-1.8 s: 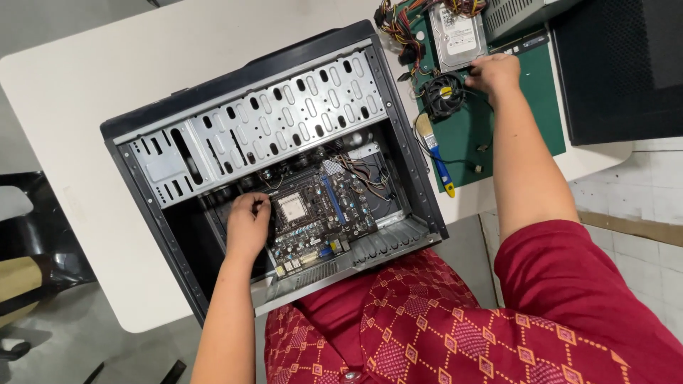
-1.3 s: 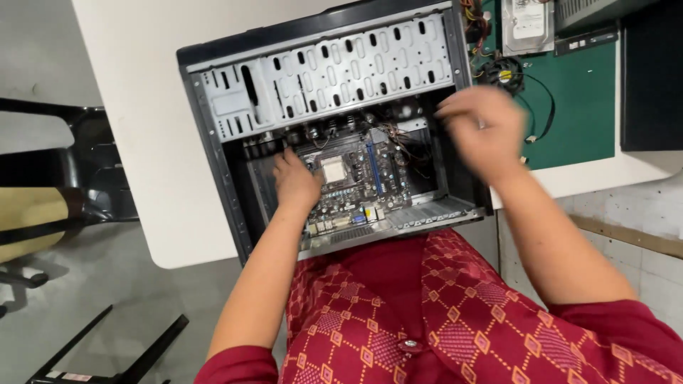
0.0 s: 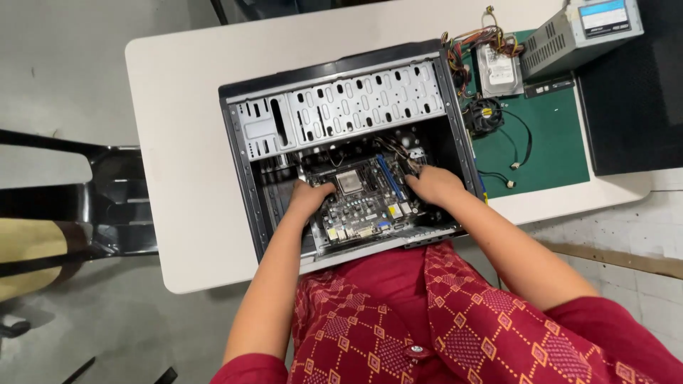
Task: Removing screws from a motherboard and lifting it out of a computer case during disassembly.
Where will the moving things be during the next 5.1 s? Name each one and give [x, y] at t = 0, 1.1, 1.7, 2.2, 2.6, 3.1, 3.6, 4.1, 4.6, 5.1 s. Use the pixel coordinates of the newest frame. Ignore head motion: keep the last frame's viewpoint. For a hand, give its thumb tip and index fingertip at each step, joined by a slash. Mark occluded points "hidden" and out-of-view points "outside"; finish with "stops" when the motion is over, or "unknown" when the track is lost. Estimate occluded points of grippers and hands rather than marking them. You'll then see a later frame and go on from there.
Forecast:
black motherboard: [363, 198] [405, 205] [639, 184] [555, 170] [527, 171] [526, 168] [524, 159] [537, 157] [530, 156] [532, 150]
black SATA cable: [526, 128] [526, 128] [479, 131] [475, 127] [474, 123] [481, 114] [466, 111] [481, 105] [477, 104] [484, 104]
left hand: [336, 188]/[303, 187] [379, 201]/[346, 198] [526, 157]/[547, 133] [492, 179]/[487, 171] [489, 180]/[484, 170] [518, 198]/[517, 185] [495, 203]/[490, 198] [504, 208]/[499, 198] [505, 207]/[499, 194] [513, 201]/[505, 190]
right hand: [407, 177]/[423, 178] [486, 214]/[483, 211] outside [612, 179]/[622, 176] [580, 175]/[584, 176] [581, 168]/[587, 164] [578, 166]/[586, 157] [600, 168]/[605, 159] [593, 166]/[597, 159] [598, 159]/[603, 153]

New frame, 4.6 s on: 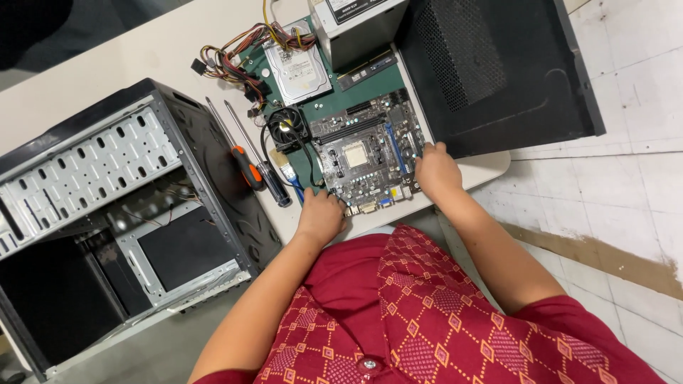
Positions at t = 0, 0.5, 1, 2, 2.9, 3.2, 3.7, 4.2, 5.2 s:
black motherboard: [370, 154] [371, 146] [370, 149] [371, 147] [372, 148] [372, 148] [372, 148] [371, 149] [356, 144]
left hand: [345, 220]/[339, 205] [347, 215]/[340, 203] [343, 216]/[336, 204] [347, 215]/[340, 207] [349, 213]/[341, 210] [349, 212]/[341, 210] [351, 215]/[342, 205] [344, 206]/[340, 205] [344, 209]/[335, 199]
right hand: [419, 161]/[430, 149] [423, 152]/[434, 141] [420, 158]/[430, 146] [420, 152]/[429, 135] [369, 91]/[389, 75] [369, 91]/[389, 75] [405, 119]/[402, 116] [415, 148]/[432, 144] [380, 117]/[368, 126]

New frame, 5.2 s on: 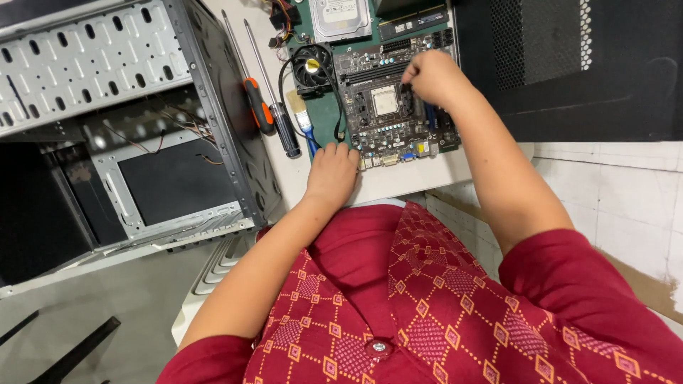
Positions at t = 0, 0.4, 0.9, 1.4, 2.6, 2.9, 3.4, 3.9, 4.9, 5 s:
black SATA cable: [303, 55] [305, 54] [305, 60] [305, 62] [270, 74] [267, 73] [262, 74] [371, 135] outside outside
left hand: [357, 173]/[350, 162] [353, 165]/[359, 161] [358, 169]/[365, 169] [356, 170]/[363, 169] [329, 179]/[315, 159] [329, 185]/[316, 167] [271, 143]/[277, 128] [365, 178]/[351, 165] [330, 204]/[323, 161] [335, 212]/[327, 169]
right hand: [422, 80]/[406, 88] [379, 47]/[364, 50] [384, 49]/[360, 54] [381, 52]/[348, 54] [321, 109]/[329, 112] [327, 108]/[330, 107] [344, 119]/[349, 101] [344, 137]/[345, 92] outside [470, 24]/[489, 6]

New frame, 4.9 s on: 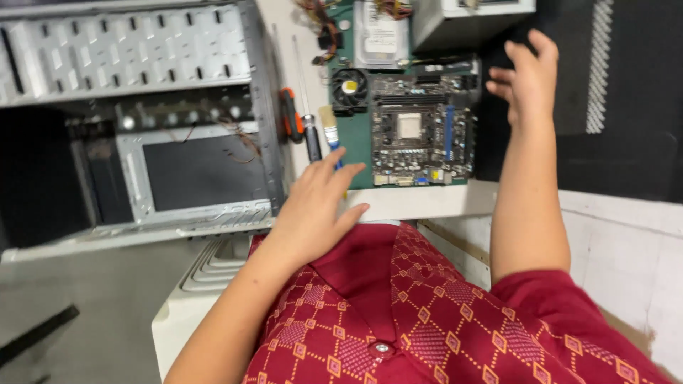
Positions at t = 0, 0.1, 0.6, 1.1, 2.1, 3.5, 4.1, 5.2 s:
open black computer case: [139, 117] [139, 117] [139, 117] [190, 113] [158, 128] [217, 122] [229, 122] [153, 137]
silver I/O shield plate: hidden hidden hidden [111, 224] [111, 224] [138, 220] [130, 205] hidden
left hand: [364, 208]/[362, 168] [365, 217]/[362, 176] outside outside [18, 228]/[65, 218] [171, 253]/[183, 228] [188, 248]/[186, 224] [116, 244]/[121, 227]
right hand: [511, 44]/[530, 34] [498, 71]/[515, 59] [291, 102]/[294, 68] [203, 135]/[232, 123] [141, 193]/[165, 187] [140, 210]/[170, 208] [166, 218]/[186, 205] unknown

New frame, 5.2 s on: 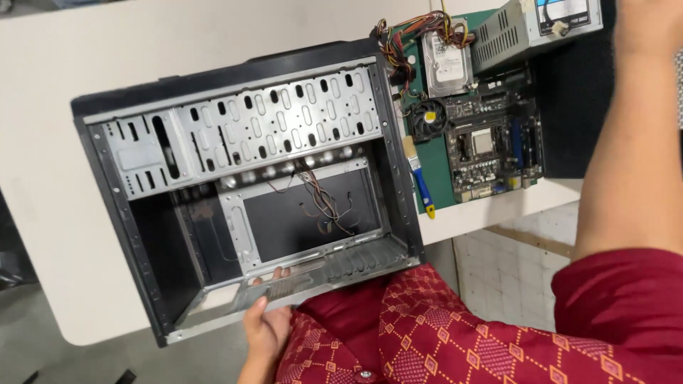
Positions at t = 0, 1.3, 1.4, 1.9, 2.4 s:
open black computer case: [254, 190] [254, 177] [219, 176] [16, 274] [222, 278]
blue-handled paintbrush: [418, 175] [421, 116] [428, 127] [377, 164] [376, 198]
left hand: [265, 301]/[260, 284] [119, 246]/[107, 211] [42, 234]/[45, 199] [80, 325]/[156, 230] [363, 291]/[296, 265]

